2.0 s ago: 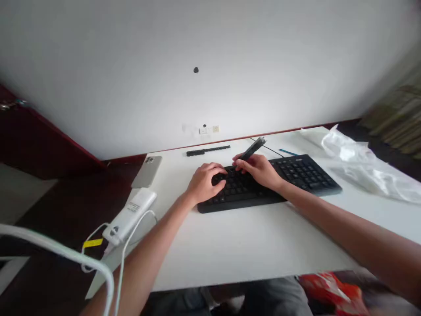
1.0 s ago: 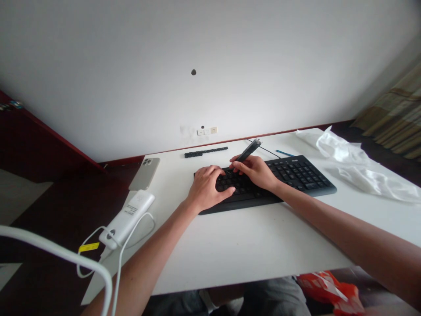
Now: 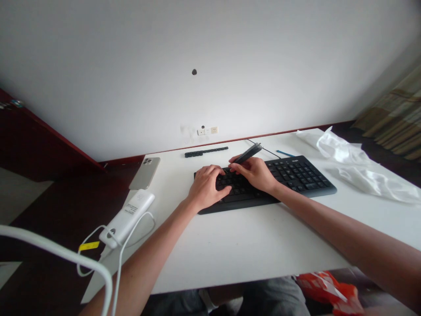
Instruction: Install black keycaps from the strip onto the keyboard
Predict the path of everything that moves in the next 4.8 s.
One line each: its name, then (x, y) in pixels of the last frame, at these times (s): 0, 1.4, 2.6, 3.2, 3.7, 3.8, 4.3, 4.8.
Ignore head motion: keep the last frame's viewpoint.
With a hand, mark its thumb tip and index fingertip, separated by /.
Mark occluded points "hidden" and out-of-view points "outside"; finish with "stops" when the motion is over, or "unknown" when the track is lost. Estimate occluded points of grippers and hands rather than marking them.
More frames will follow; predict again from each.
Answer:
black keycap puller tool: (247, 155) (235, 154) (240, 155) (243, 153) (244, 152) stops
small black keycap: hidden hidden (226, 176) (223, 175) (220, 172) (216, 168) (199, 162) (208, 157)
left hand: (229, 187)/(226, 176) (224, 182)/(228, 179) (221, 182)/(228, 178) (225, 179)/(225, 175) (220, 173)/(222, 175) (213, 169)/(214, 170) (197, 163)/(197, 164) (208, 155)/(208, 155)

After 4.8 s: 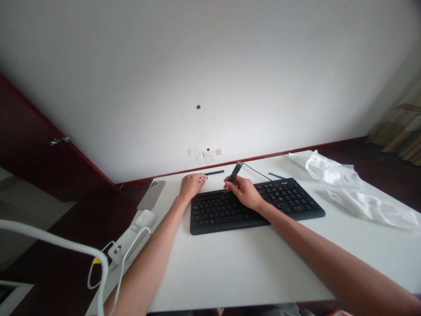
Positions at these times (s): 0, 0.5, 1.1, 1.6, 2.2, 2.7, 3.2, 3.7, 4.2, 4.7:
left hand: (205, 177)/(206, 177) (202, 178)/(204, 177) (202, 178)/(203, 177) (202, 178)/(202, 175) (211, 184)/(202, 198) (210, 185)/(199, 195) (211, 187)/(200, 196) stops

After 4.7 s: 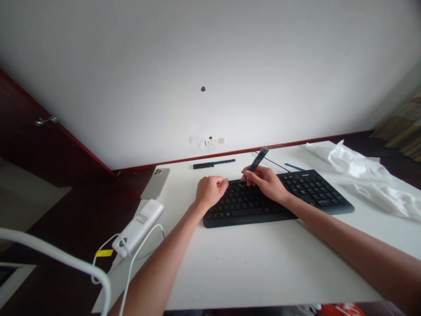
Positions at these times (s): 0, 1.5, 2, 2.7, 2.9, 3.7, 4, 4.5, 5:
black keycap puller tool: (257, 162) (255, 165) (247, 168) (246, 168) (249, 167) (256, 164) (258, 162) stops
small black keycap: hidden hidden hidden (241, 189) (240, 188) (236, 185) (234, 183) (215, 170) (218, 165)
left hand: (226, 180)/(215, 190) (233, 190)/(237, 190) (227, 185)/(231, 189) (230, 196)/(240, 191) (230, 197)/(240, 191) (236, 188)/(237, 187) (233, 184)/(235, 185) (213, 171)/(213, 169) (215, 167)/(217, 167)
right hand: (244, 171)/(244, 174) (242, 176)/(240, 174) (238, 182)/(236, 181) (240, 182)/(238, 184) (242, 181)/(240, 183) (245, 174)/(243, 172) stops

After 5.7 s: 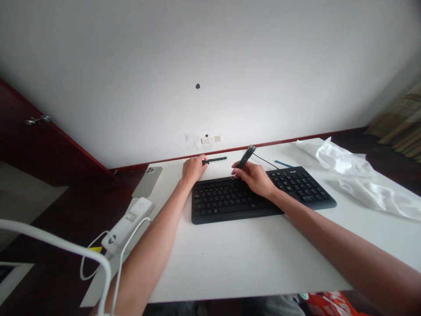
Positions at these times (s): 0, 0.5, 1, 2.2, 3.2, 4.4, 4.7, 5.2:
black keycap puller tool: (245, 159) (246, 158) (246, 158) (237, 166) (246, 159) (253, 153) stops
small black keycap: hidden hidden hidden (233, 185) (231, 185) (213, 163) (212, 163) (208, 162)
left hand: (206, 165)/(206, 162) (209, 160)/(210, 161) (242, 200)/(231, 182) (235, 196)/(233, 190) (231, 188)/(231, 183) (212, 164)/(212, 164) stops
right hand: (233, 170)/(233, 169) (234, 169)/(233, 168) (236, 168)/(235, 167) (232, 180)/(230, 180) (236, 170)/(235, 168) (240, 162)/(240, 164) stops

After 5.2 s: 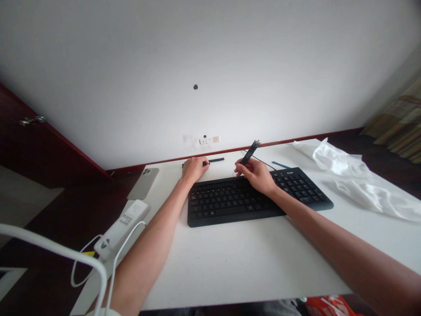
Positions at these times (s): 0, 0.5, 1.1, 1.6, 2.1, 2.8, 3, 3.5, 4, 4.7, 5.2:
black keycap puller tool: (248, 155) (248, 155) (248, 156) (245, 158) (242, 161) (238, 165) (240, 165) (244, 163) (242, 167) (245, 165) (228, 169)
left hand: (208, 165)/(208, 165) (208, 165)/(208, 162) (236, 185)/(232, 181) (243, 196)/(235, 185) (241, 195)/(235, 185) (243, 202)/(235, 185) (244, 202)/(235, 186) (243, 201)/(235, 186) (243, 202)/(235, 187) (244, 202)/(235, 186) (243, 202)/(234, 191)
right hand: (236, 164)/(237, 166) (235, 165)/(236, 166) (236, 165)/(237, 166) (236, 170)/(235, 170) (233, 173)/(233, 174) (233, 179)/(231, 179) (234, 180)/(233, 180) (237, 179)/(235, 180) (235, 182)/(233, 182) (238, 181)/(235, 182) (228, 180)/(230, 182)

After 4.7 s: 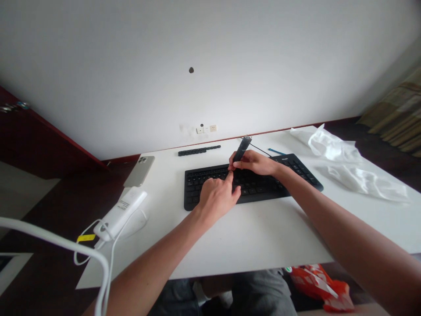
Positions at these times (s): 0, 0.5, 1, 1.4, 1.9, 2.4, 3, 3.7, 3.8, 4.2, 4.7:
black keycap puller tool: (241, 151) (224, 155) (238, 150) (242, 150) (247, 141) (248, 139) (252, 136) stops
small black keycap: hidden hidden (231, 170) (232, 170) (228, 170) (228, 168) (210, 150) (209, 150) stops
left hand: (239, 187)/(231, 172) (238, 187)/(230, 177) (238, 187)/(230, 173) (238, 187)/(231, 171) (228, 175)/(229, 168) (227, 170)/(229, 170) (210, 150)/(210, 151) (209, 152)/(210, 152) (208, 152)/(209, 152) (208, 152)/(208, 150) (208, 152)/(207, 146)
right hand: (233, 166)/(231, 168) (223, 166)/(225, 168) (232, 167)/(230, 167) (235, 166)/(232, 166) (235, 151)/(234, 151) (235, 149)/(235, 150) (240, 145)/(239, 147) stops

